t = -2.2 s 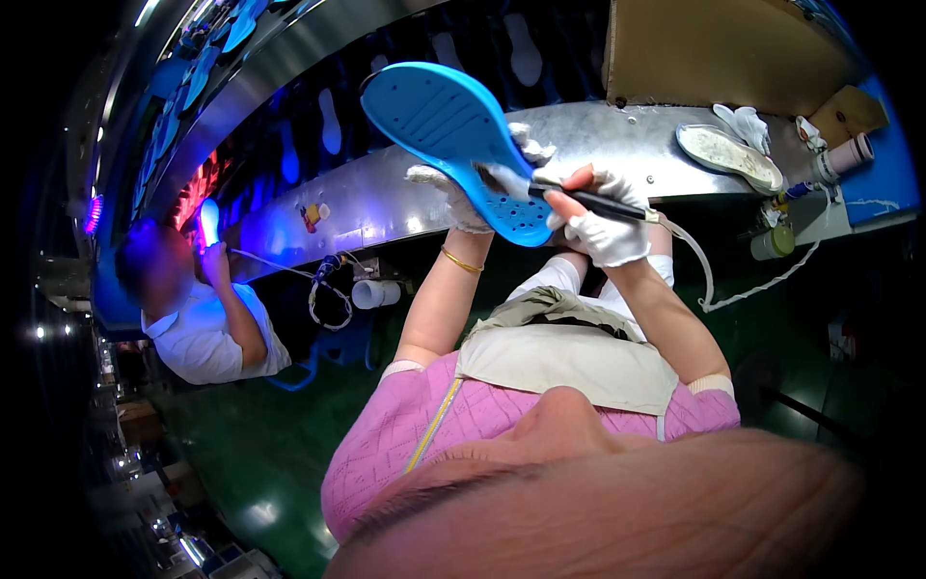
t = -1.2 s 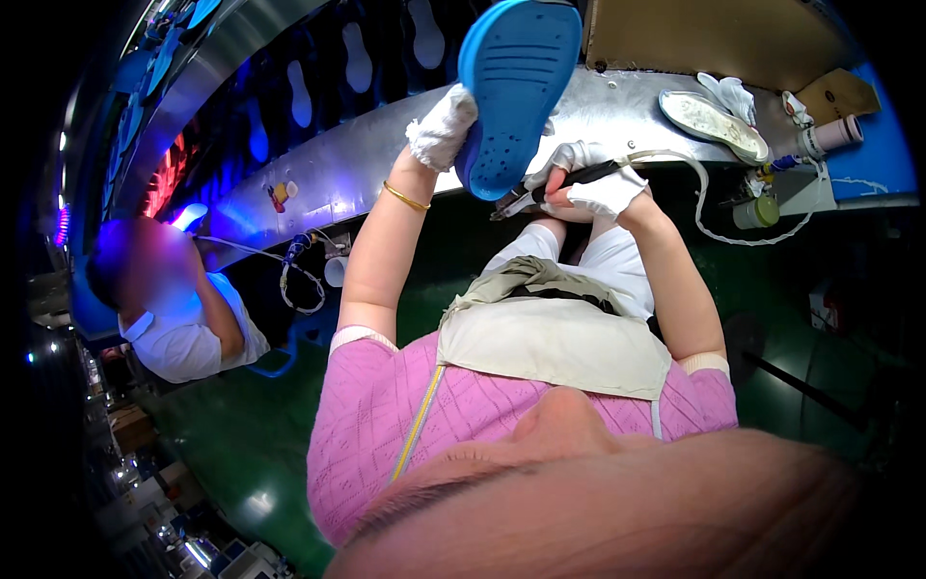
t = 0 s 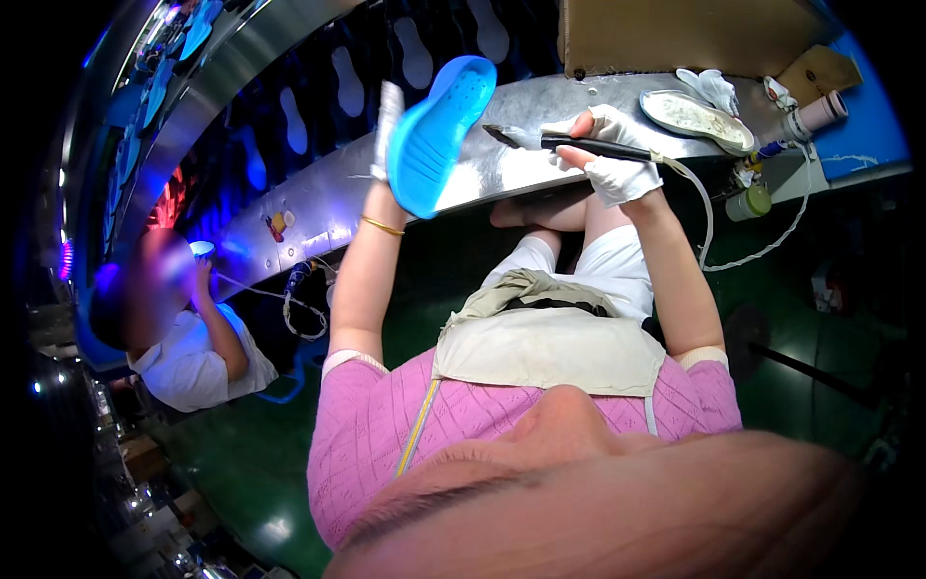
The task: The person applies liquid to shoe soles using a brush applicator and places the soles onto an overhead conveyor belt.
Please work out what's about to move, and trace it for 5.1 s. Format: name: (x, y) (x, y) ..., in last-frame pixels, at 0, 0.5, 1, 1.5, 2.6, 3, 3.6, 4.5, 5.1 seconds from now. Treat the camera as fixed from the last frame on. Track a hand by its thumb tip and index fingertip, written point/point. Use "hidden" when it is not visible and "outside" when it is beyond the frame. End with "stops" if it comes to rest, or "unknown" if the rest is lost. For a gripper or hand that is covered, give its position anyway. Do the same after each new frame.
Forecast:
black brush applicator with hose: (576, 145) (573, 160) (563, 194) (552, 209) (546, 205) (557, 222) (554, 184) (555, 199) (542, 197)
blue shoe sole: (441, 136) (524, 189) (501, 165) (480, 152) (468, 110) (471, 100) (538, 137) (531, 120) (516, 121)
left hand: (391, 84)/(460, 98) (475, 153)/(532, 144) (441, 137)/(499, 119) (418, 126)/(482, 108) (404, 130)/(464, 101) (402, 106)/(470, 88) (501, 97)/(519, 111) (482, 94)/(539, 112) (461, 113)/(519, 110)
right hand: (561, 152)/(572, 137) (545, 165)/(555, 149) (529, 203)/(536, 191) (530, 216)/(527, 204) (530, 209)/(527, 199) (534, 232)/(536, 222) (541, 205)/(538, 194) (523, 209)/(524, 202) (513, 203)/(519, 188)

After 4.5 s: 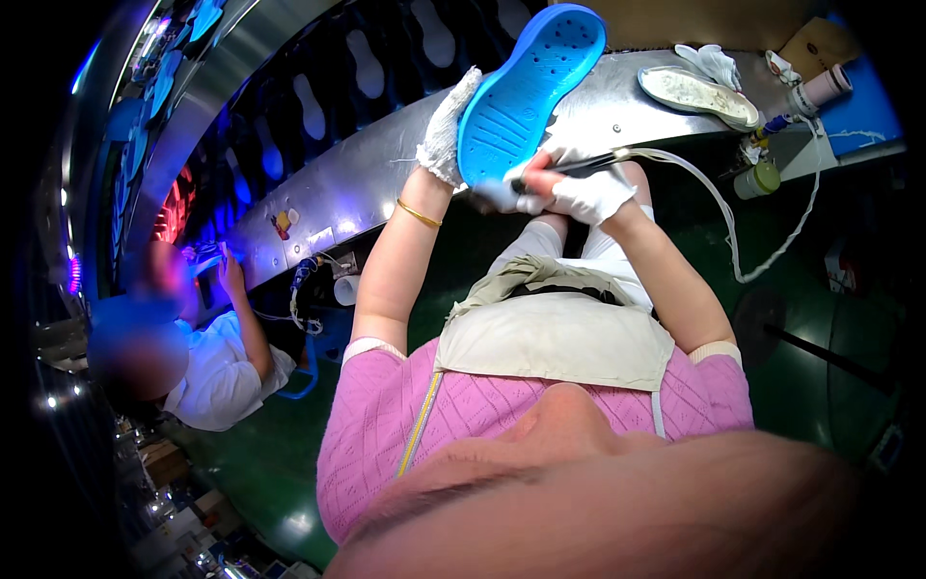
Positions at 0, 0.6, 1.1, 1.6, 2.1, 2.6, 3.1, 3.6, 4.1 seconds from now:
black brush applicator with hose: (553, 172) (535, 166) (603, 50) (598, 81) (561, 196) (612, 114) (583, 127) (600, 142) (596, 161)
blue shoe sole: (524, 96) (509, 98) (514, 131) (505, 130) (462, 100) hidden hidden hidden hidden
blue shoe sole: hidden hidden hidden hidden hidden outside outside outside (469, 220)
left hand: (472, 72)/(531, 87) (453, 93)/(512, 87) (455, 120)/(532, 120) (454, 122)/(520, 120) (410, 100)/(476, 85) unknown
right hand: (519, 183)/(520, 177) (506, 173)/(510, 157) (576, 50)/(582, 41) (585, 87)/(588, 79) (553, 199)/(543, 194) (592, 122)/(599, 110) (561, 139)/(566, 117) (574, 146)/(582, 131) (573, 162)/(580, 152)

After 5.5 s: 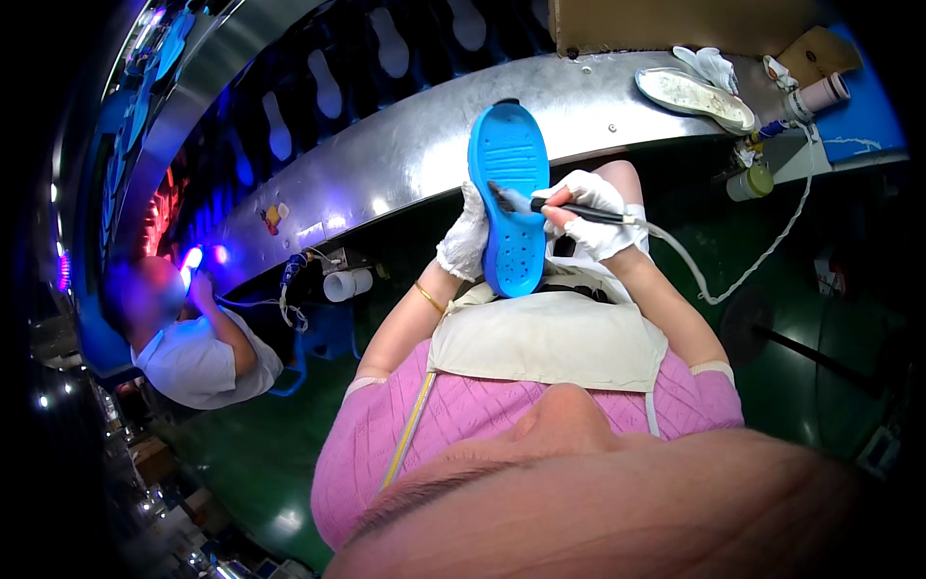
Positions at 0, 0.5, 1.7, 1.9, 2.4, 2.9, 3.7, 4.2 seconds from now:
black brush applicator with hose: (567, 210) (550, 183) (550, 158) (551, 163) (561, 143) (578, 146) (564, 190) (552, 209)
blue shoe sole: (511, 198) (438, 127) (506, 90) (500, 100) (490, 107) (478, 157) (503, 149) (477, 134)
left hand: (463, 178)/(519, 178) (379, 147)/(474, 92) (477, 63)/(516, 70) (499, 55)/(511, 74) (484, 62)/(500, 81) (437, 115)/(489, 117) (448, 118)/(501, 104) (413, 105)/(481, 85)
right hand: (547, 215)/(552, 206) (525, 195)/(526, 185) (541, 176)/(538, 165) (535, 181)/(533, 172) (542, 169)/(546, 150) (559, 146)/(566, 139) (535, 194)/(538, 177) (532, 223)/(529, 207)

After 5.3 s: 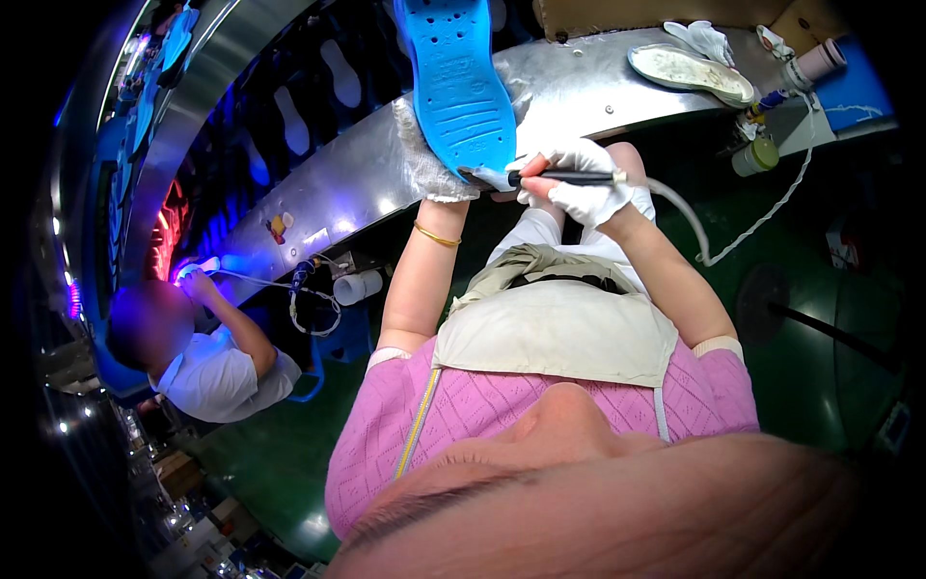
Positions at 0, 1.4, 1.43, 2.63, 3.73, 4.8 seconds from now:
black brush applicator with hose: (547, 178) (564, 132) (565, 132) (592, 54) (588, 157) (627, 22)
blue shoe sole: (456, 80) (529, 104) (530, 102) (510, 123) (441, 70) (437, 54)
left hand: (392, 108)/(451, 68) (488, 71)/(514, 83) (487, 68)/(513, 82) (452, 121)/(525, 114) (372, 77)/(451, 54) (346, 61)/(469, 34)
right hand: (530, 186)/(526, 174) (559, 156)/(556, 142) (562, 155)/(559, 141) (570, 65)/(579, 53) (590, 168)/(579, 162) (602, 17)/(624, 2)

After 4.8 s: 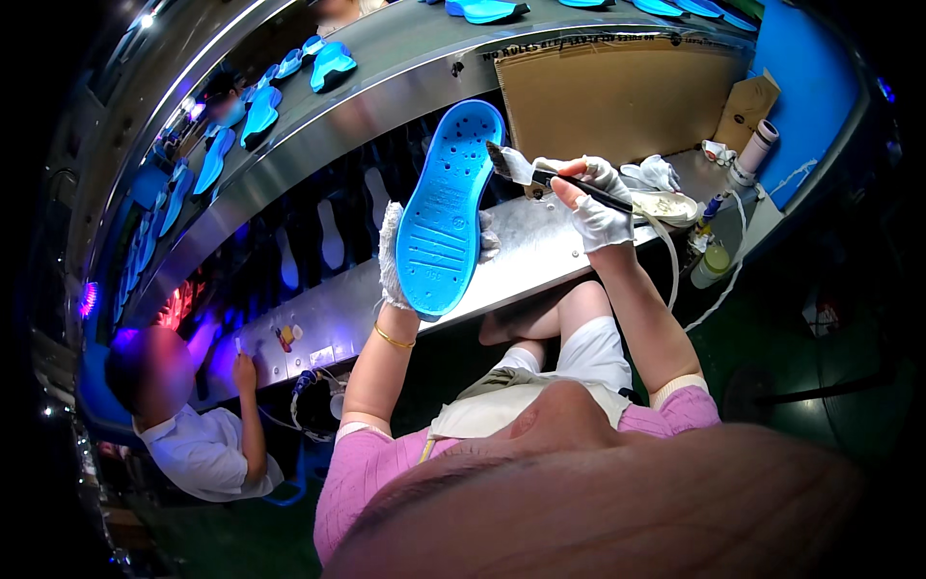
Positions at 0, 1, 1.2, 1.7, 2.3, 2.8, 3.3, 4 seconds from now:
black brush applicator with hose: (564, 181) (576, 202) (552, 221) (556, 245) (530, 273) (498, 285) (491, 331) (505, 309)
blue shoe sole: (449, 207) (405, 34) (402, 33) (402, 33) hidden hidden hidden hidden
blue shoe sole: (333, 64) (333, 64) (335, 64) (278, 103) (461, 324) (481, 304) (463, 306) (435, 267)
left hand: (392, 203)/(469, 194) (417, 70)/(423, 47) (361, 61)/(356, 44) (240, 117)/(250, 114) (405, 269)/(468, 259) (418, 269)/(468, 257) (404, 265)/(475, 255) (388, 273)/(452, 240)
right hand: (549, 180)/(562, 167) (570, 201)/(576, 189) (539, 229)/(546, 216) (548, 253)/(553, 242) (514, 278)/(523, 264) (478, 291)/(484, 275) (485, 331)/(483, 314) (490, 318)/(492, 306)

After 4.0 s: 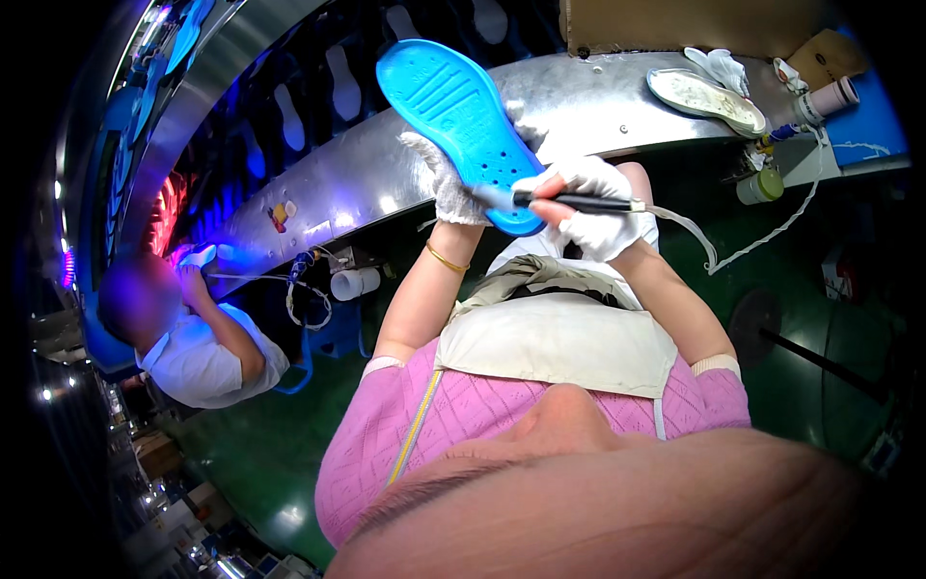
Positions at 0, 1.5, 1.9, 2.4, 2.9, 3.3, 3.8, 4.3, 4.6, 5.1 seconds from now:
black brush applicator with hose: (557, 200) (562, 159) (580, 151) (598, 145) (593, 157) (564, 180) (577, 174) (576, 172) (569, 169) (566, 217)
blue shoe sole: (463, 133) (511, 103) (503, 107) (491, 151) (534, 159) (512, 140) (494, 125) (479, 84) (471, 78) (469, 69)
left hand: (400, 139)/(485, 97) (502, 57)/(522, 85) (492, 56)/(519, 85) (458, 111)/(508, 113) (482, 121)/(534, 113) (457, 110)/(507, 98) (430, 103)/(503, 82) (418, 118)/(487, 80) (409, 113)/(479, 70) (404, 77)/(482, 47)
right hand: (537, 208)/(541, 195) (546, 183)/(543, 171) (564, 173)/(568, 156) (582, 146)/(590, 134) (558, 156)/(570, 131) (545, 184)/(547, 170) (554, 184)/(552, 170) (545, 182)/(542, 172) (539, 187)/(540, 177) (548, 219)/(550, 207)

